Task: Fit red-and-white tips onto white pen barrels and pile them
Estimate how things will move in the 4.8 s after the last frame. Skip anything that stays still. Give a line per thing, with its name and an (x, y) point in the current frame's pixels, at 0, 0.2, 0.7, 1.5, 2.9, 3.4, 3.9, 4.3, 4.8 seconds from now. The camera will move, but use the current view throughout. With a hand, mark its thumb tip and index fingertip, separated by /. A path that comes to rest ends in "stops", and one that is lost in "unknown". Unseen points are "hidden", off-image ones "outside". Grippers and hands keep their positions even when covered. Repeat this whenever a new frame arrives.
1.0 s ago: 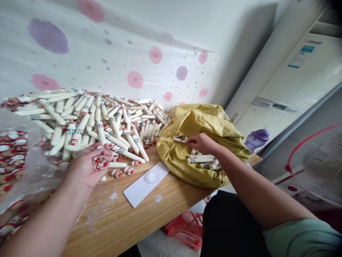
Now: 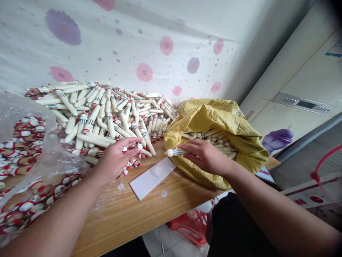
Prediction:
white pen barrel: (183, 151) (176, 155) (171, 155) (172, 156) hidden hidden hidden hidden hidden
red-and-white pen tip: (138, 147) (141, 152) (146, 155) (151, 161) hidden hidden hidden hidden hidden
white pen barrel: hidden hidden hidden hidden hidden (196, 143) (172, 160) (176, 154) (172, 157)
red-and-white pen tip: hidden hidden hidden hidden hidden hidden (138, 154) (143, 154) (152, 163)
left hand: (141, 148)/(141, 142) (144, 153)/(142, 153) (147, 157)/(145, 157) (154, 162)/(148, 165) (124, 140)/(120, 138) (141, 147)/(136, 142) (148, 155)/(146, 154) (150, 158)/(149, 156) (155, 167)/(152, 171)
right hand: (185, 154)/(178, 148) (173, 158)/(174, 160) (170, 157)/(173, 161) (174, 158)/(169, 155) (203, 150)/(198, 152) (192, 147)/(189, 143) (165, 162)/(170, 167) (173, 157)/(170, 156) (169, 161)/(166, 157)

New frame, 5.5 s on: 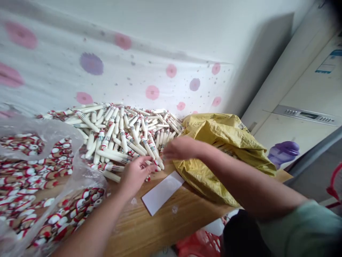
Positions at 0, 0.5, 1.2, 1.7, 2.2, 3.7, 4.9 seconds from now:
white pen barrel: (168, 154) (105, 124) stops
red-and-white pen tip: (130, 142) (107, 116) stops
white pen barrel: hidden hidden (203, 156) (184, 172) (185, 168) (85, 98) hidden
red-and-white pen tip: hidden hidden hidden (155, 166) (159, 174) (67, 83) hidden
left hand: (157, 165)/(153, 162) (144, 164)/(140, 158) (153, 163)/(152, 162) (160, 167)/(158, 172) (163, 178)/(161, 180) (144, 165)/(141, 159) (161, 170)/(157, 171)
right hand: (161, 156)/(165, 155) (199, 147)/(196, 151) (198, 161)/(192, 155) (178, 174)/(182, 178) (183, 168)/(178, 167) (141, 84)/(133, 73) (182, 178)/(174, 176)

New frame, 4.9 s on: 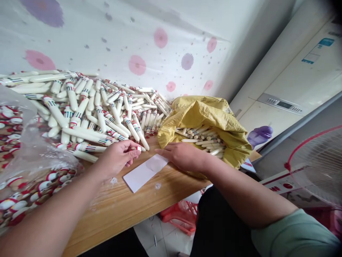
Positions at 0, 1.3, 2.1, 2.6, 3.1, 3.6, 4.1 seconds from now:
white pen barrel: (170, 151) (166, 153) (163, 157) (167, 149) (164, 152) (156, 135) outside
red-and-white pen tip: (138, 148) (138, 150) (138, 151) (143, 153) (144, 158) (138, 141) outside
left hand: (144, 150)/(140, 152) (142, 151)/(142, 150) (142, 154)/(141, 153) (147, 155)/(144, 155) (147, 159)/(143, 159) (140, 144)/(139, 146) (108, 137)/(102, 129)
right hand: (166, 158)/(158, 157) (163, 155)/(160, 157) (159, 157)/(159, 160) (169, 150)/(164, 146) (165, 152)/(160, 149) (158, 137)/(153, 137) (138, 113)/(134, 117)

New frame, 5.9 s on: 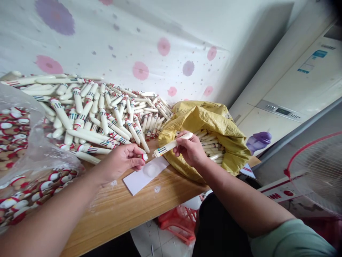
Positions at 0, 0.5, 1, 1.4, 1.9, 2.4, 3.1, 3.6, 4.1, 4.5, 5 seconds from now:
white pen barrel: (173, 144) (169, 151) (165, 153) (112, 70) hidden hidden hidden hidden hidden hidden hidden
red-and-white pen tip: (144, 157) (144, 158) (141, 158) (84, 59) hidden hidden hidden hidden hidden hidden hidden
white pen barrel: hidden hidden hidden hidden hidden (210, 158) (183, 148) (171, 157) (163, 160) (161, 156) (170, 147)
red-and-white pen tip: hidden hidden hidden hidden hidden hidden hidden hidden (123, 143) (126, 141) (142, 154)
left hand: (147, 160)/(142, 157) (148, 162)/(143, 159) (147, 160)/(141, 162) (102, 125)/(103, 131) (135, 160)/(135, 154) (136, 154)/(135, 153) (118, 133)/(114, 138) (115, 134)/(113, 134) (130, 144)/(121, 144) (132, 143)/(127, 143) (146, 152)/(137, 162)
right hand: (176, 140)/(178, 138) (174, 154)/(175, 150) (171, 156)/(173, 154) (130, 63)/(131, 64) (201, 136)/(198, 137) (212, 161)/(205, 158) (184, 150)/(177, 144) (173, 158)/(165, 154) (159, 159)/(163, 163) (160, 157)/(162, 159) (174, 149)/(166, 143)

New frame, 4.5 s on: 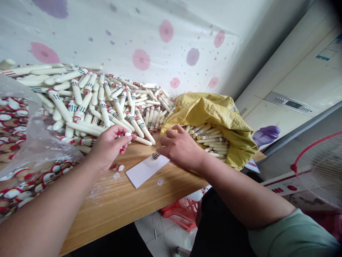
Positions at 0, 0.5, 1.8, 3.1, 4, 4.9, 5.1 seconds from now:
white pen barrel: (164, 150) (173, 141) (145, 113) hidden hidden hidden hidden
red-and-white pen tip: (127, 134) (144, 147) (126, 116) hidden hidden hidden hidden
white pen barrel: hidden hidden hidden (165, 148) (168, 139) (159, 142) (126, 80)
red-and-white pen tip: hidden hidden hidden (138, 141) (142, 143) (139, 143) (107, 77)
left hand: (134, 137)/(129, 136) (148, 146)/(139, 155) (120, 126)/(117, 128) (142, 143)/(137, 142) (144, 143)/(137, 147) (144, 142)/(134, 147) (117, 125)/(109, 124)
right hand: (162, 150)/(164, 153) (177, 143)/(169, 137) (145, 112)/(146, 117) (163, 149)/(164, 150) (173, 142)/(167, 137) (160, 143)/(156, 142) (139, 81)/(139, 81)

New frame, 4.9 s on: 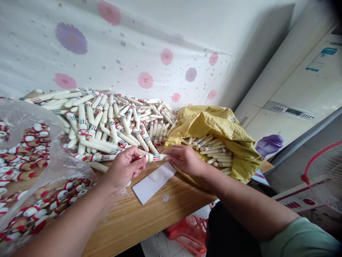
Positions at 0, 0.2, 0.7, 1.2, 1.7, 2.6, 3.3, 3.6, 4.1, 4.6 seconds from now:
white pen barrel: (165, 156) (135, 103) hidden hidden hidden hidden hidden hidden hidden hidden
red-and-white pen tip: (146, 158) (120, 102) hidden hidden hidden hidden hidden hidden hidden hidden
white pen barrel: hidden hidden hidden (203, 148) (164, 161) (178, 150) (174, 160) (170, 160) (117, 82) (96, 91)
red-and-white pen tip: hidden hidden hidden hidden (141, 155) (151, 160) (151, 165) (151, 165) (96, 62) (87, 84)
left hand: (151, 157)/(141, 162) (126, 142)/(119, 141) (139, 147)/(134, 145) unknown
right hand: (165, 158)/(162, 156) (147, 103)/(146, 102) (212, 160)/(206, 160) (202, 147)/(202, 145) (165, 162)/(166, 157) (186, 145)/(188, 144) (180, 161)/(178, 159) (178, 159)/(177, 158) (138, 66)/(140, 59) (213, 161)/(208, 160)

